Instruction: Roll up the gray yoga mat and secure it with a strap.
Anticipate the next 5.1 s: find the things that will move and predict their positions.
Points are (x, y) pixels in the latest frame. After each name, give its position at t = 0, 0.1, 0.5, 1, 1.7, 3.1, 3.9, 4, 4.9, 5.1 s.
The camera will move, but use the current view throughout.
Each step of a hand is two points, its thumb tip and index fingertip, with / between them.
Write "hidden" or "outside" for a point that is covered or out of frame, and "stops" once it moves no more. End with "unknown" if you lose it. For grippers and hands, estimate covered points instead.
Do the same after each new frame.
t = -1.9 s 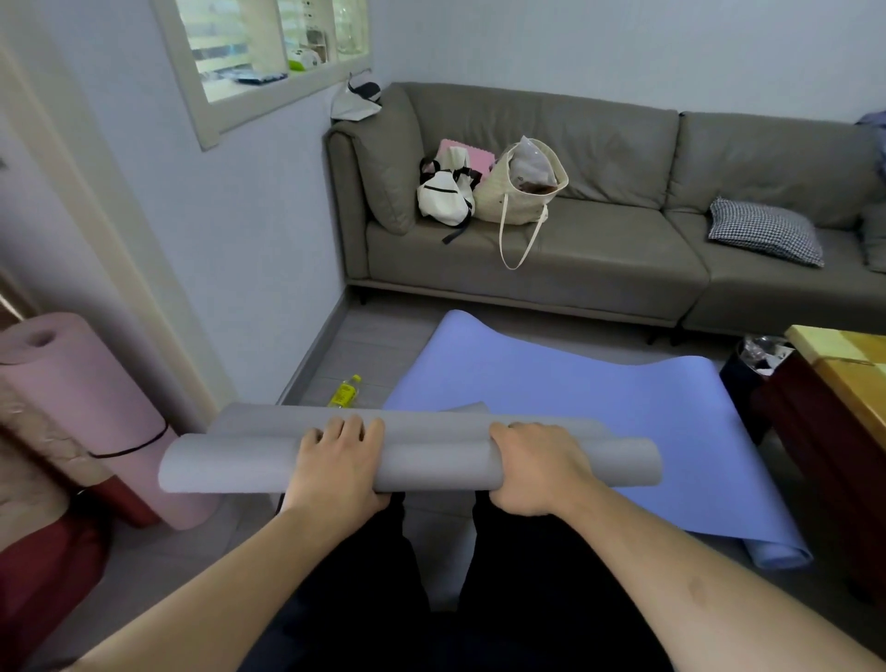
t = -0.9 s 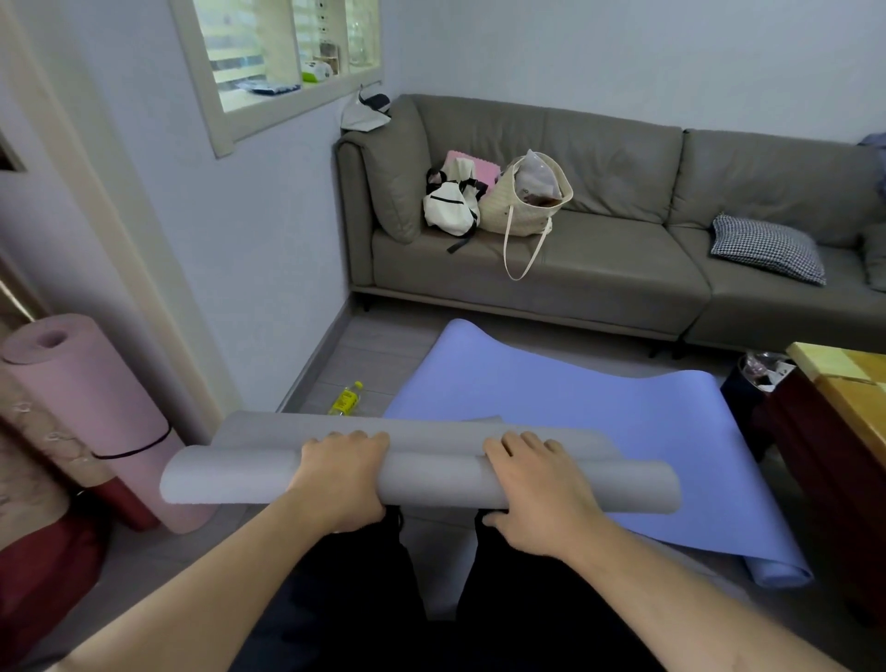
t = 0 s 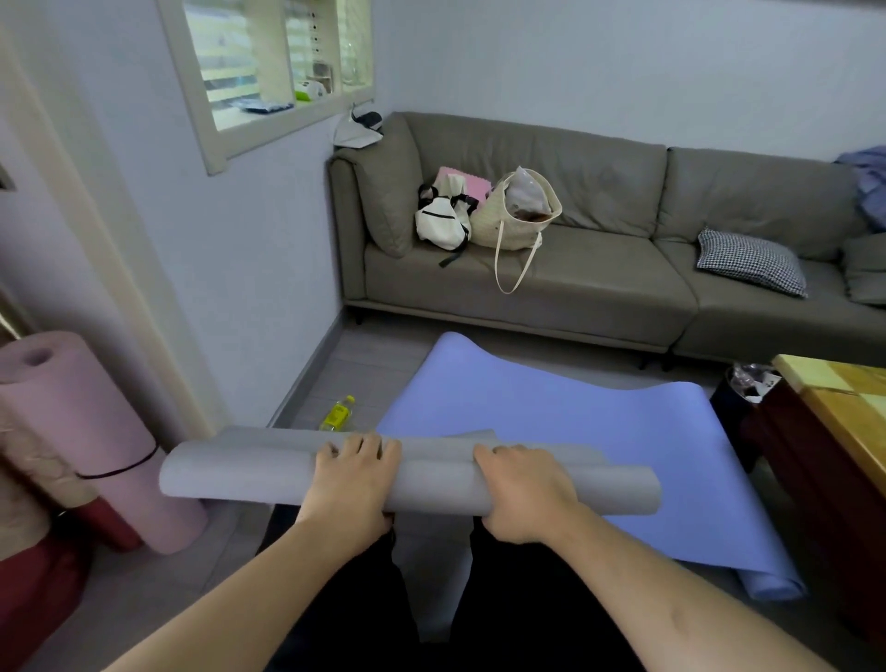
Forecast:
gray yoga mat: (426, 484) (424, 483) (423, 480) (424, 488) (422, 485) (428, 488) (429, 466) (428, 472) (428, 469) (421, 466)
left hand: (384, 514)/(384, 460) (378, 506)/(382, 459) (362, 529)/(375, 476) (377, 520)/(382, 476) (377, 499)/(379, 464) (386, 510)/(394, 460) (365, 507)/(379, 454) (366, 514)/(375, 460) (374, 494)/(379, 446) (373, 483)/(377, 440)
right hand: (495, 509)/(487, 472) (493, 508)/(485, 470) (496, 504)/(481, 465) (491, 523)/(480, 484) (489, 515)/(479, 475) (491, 518)/(478, 476) (499, 487)/(480, 448) (501, 490)/(482, 452) (483, 509)/(473, 467) (483, 502)/(474, 461)

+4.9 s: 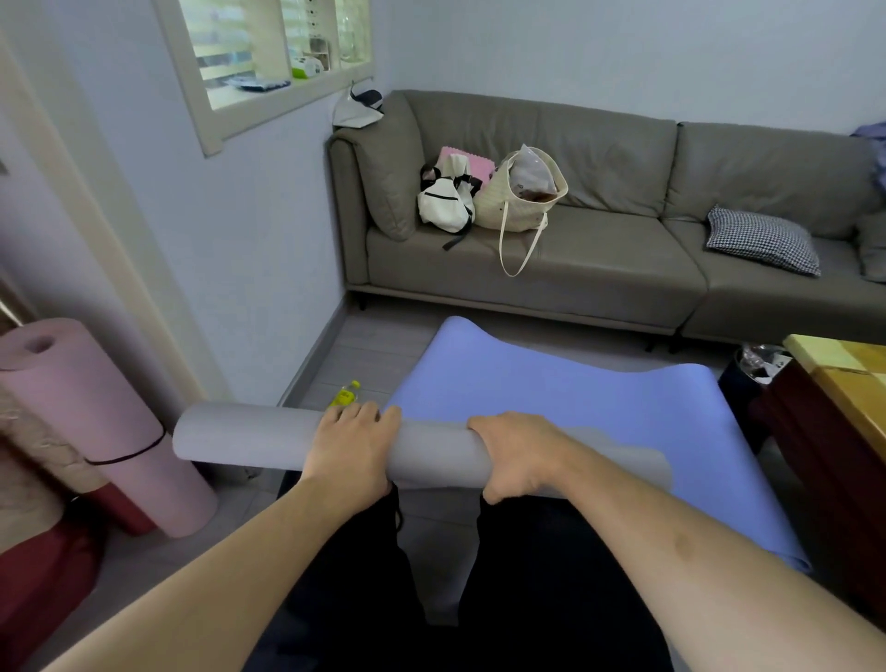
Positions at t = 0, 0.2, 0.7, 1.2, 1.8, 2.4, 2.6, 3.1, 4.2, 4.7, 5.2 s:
left hand: (381, 479)/(385, 431) (380, 468)/(382, 425) (387, 464)/(385, 424) (387, 490)/(391, 446) (395, 471)/(393, 430) (394, 504)/(394, 446) (394, 503)/(391, 453) (402, 486)/(399, 438) (389, 504)/(394, 446) (399, 500)/(402, 446) (401, 479)/(403, 432)
right hand: (492, 493)/(481, 451) (491, 486)/(481, 445) (504, 480)/(493, 439) (497, 496)/(488, 451) (501, 498)/(491, 441) (496, 511)/(481, 462) (489, 505)/(481, 446) (501, 493)/(487, 445) (500, 504)/(487, 452) (487, 508)/(480, 442) (494, 500)/(483, 430)

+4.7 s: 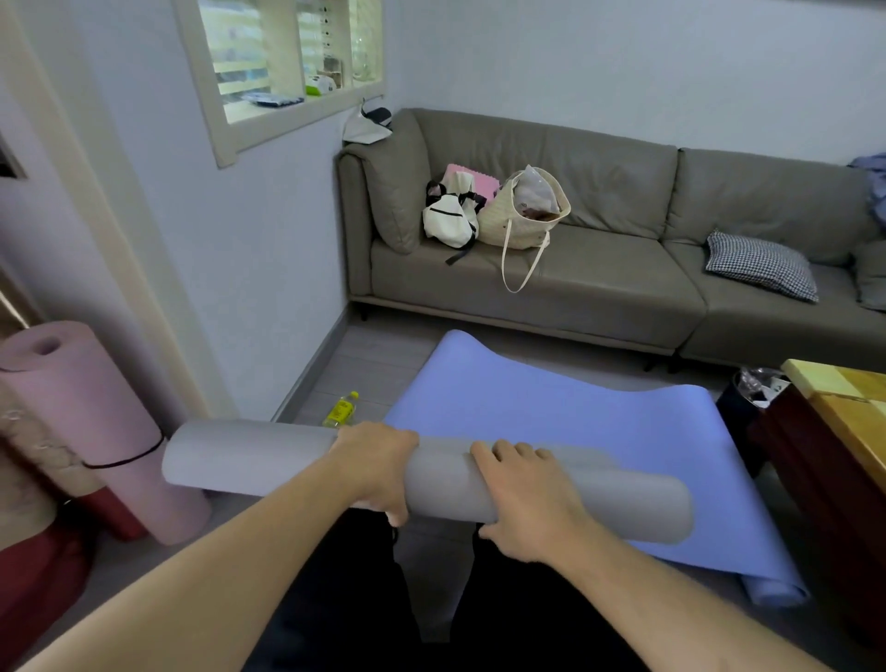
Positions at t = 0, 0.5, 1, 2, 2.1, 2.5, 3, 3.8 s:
gray yoga mat: (440, 481) (438, 470) (440, 480) (438, 472) (439, 470) (442, 479) (442, 462) (440, 474)
left hand: (397, 516)/(402, 462) (400, 495)/(404, 447) (403, 522)/(406, 461) (405, 496)/(408, 445) (408, 499)/(409, 446) (406, 509)/(412, 443) (395, 488)/(405, 433) (406, 505)/(406, 450)
right hand: (485, 527)/(480, 460) (492, 518)/(483, 448) (493, 522)/(478, 465) (493, 517)/(482, 447) (503, 502)/(482, 444) (494, 510)/(482, 460) (498, 488)/(480, 428) (487, 524)/(476, 443)

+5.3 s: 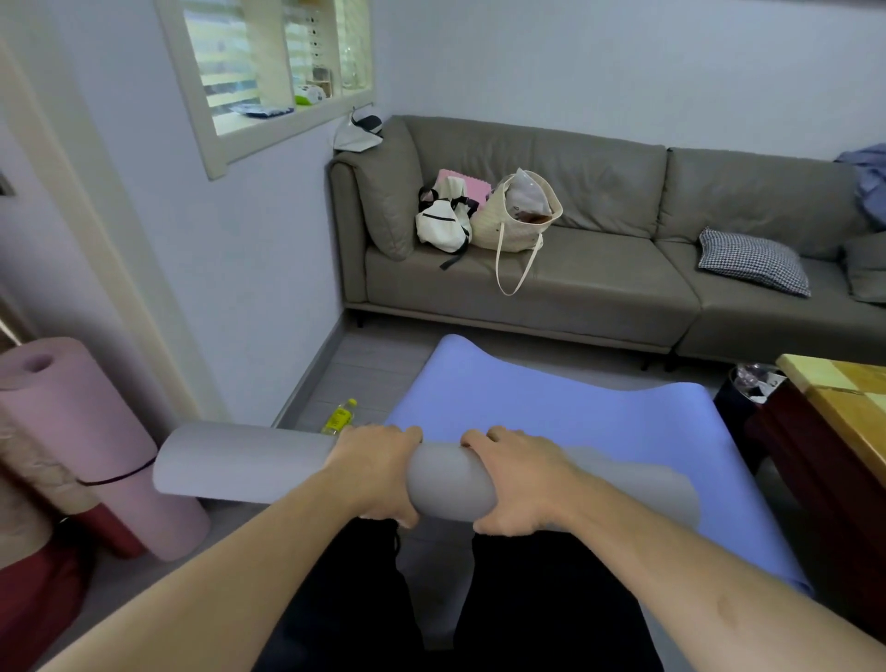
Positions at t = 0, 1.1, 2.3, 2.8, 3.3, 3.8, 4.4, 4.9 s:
gray yoga mat: (442, 481) (443, 468) (439, 458) (444, 473) (441, 465) (443, 482) (445, 479) (442, 475)
left hand: (409, 517)/(407, 461) (418, 508)/(415, 454) (415, 500)/(413, 439) (418, 518)/(417, 450) (411, 497)/(419, 435) (413, 523)/(415, 461) (420, 524)/(421, 455) (411, 505)/(422, 437)
right hand: (478, 527)/(470, 453) (492, 497)/(475, 447) (481, 510)/(476, 416) (485, 514)/(473, 446) (487, 500)/(472, 438) (485, 524)/(470, 450) (479, 527)/(467, 450) (489, 512)/(462, 443)

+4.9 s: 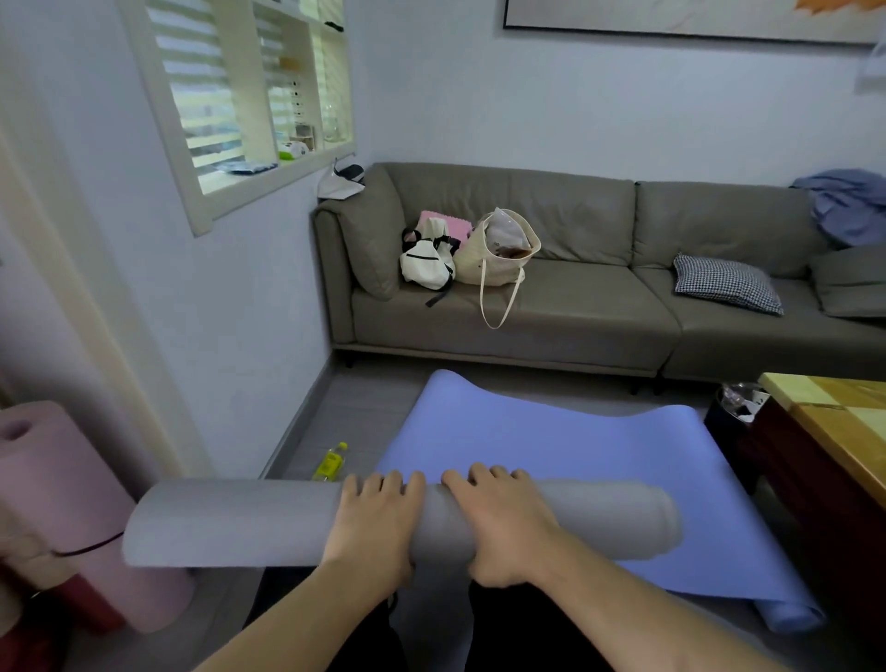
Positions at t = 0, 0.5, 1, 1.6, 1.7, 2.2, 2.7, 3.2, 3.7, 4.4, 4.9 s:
left hand: (403, 557)/(411, 483) (405, 566)/(405, 496) (416, 573)/(413, 501) (411, 562)/(413, 488) (411, 565)/(412, 489) (413, 563)/(409, 497) (420, 573)/(412, 499) (412, 561)/(418, 488) (417, 583)/(419, 497) (420, 559)/(423, 485) (423, 561)/(420, 492)
right hand: (482, 559)/(452, 488) (481, 558)/(460, 478) (477, 571)/(456, 497) (459, 561)/(444, 475) (455, 577)/(445, 469) (473, 553)/(448, 489) (457, 591)/(447, 478) (465, 568)/(449, 473) (472, 576)/(455, 501) (461, 560)/(452, 490) (481, 553)/(451, 475)

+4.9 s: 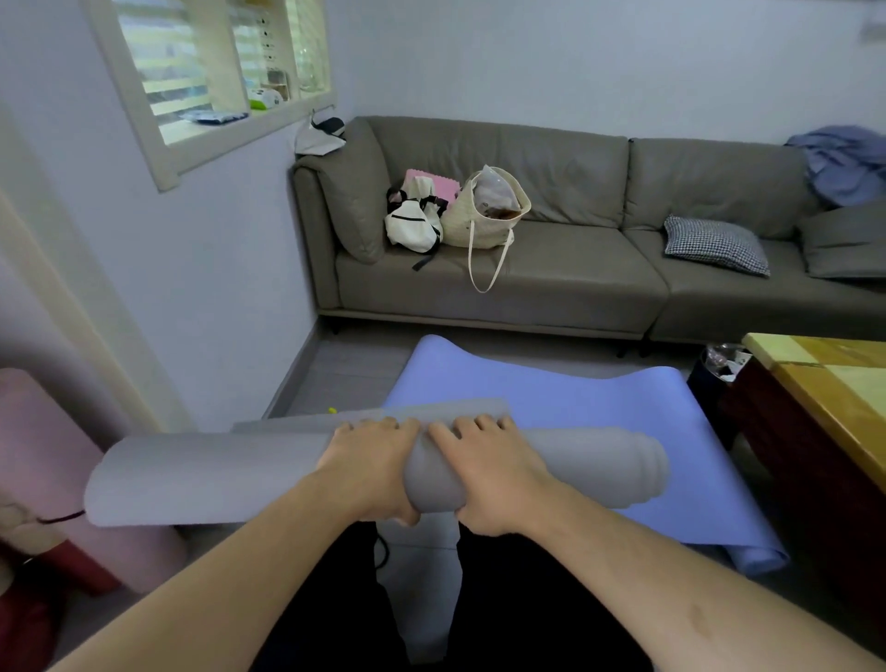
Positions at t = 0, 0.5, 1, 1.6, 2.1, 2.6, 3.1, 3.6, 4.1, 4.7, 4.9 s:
gray yoga mat: (424, 470) (423, 472) (419, 467) (417, 467) (410, 460) (415, 469) (409, 460) (404, 469) (404, 460) (405, 467) (409, 466)
left hand: (409, 519)/(406, 452) (414, 526)/(408, 456) (407, 513)/(411, 444) (394, 519)/(403, 442) (388, 519)/(385, 442) (391, 539)/(393, 438) (393, 528)/(393, 441) (389, 538)/(384, 464) (392, 525)/(388, 451) (393, 529)/(386, 454) (396, 533)/(389, 455)
right hand: (468, 509)/(437, 435) (459, 534)/(438, 438) (452, 529)/(439, 431) (455, 520)/(436, 430) (449, 512)/(437, 437) (465, 518)/(443, 449) (453, 513)/(433, 432) (448, 536)/(420, 422) (447, 524)/(422, 421) (439, 536)/(420, 428) (441, 527)/(424, 442)

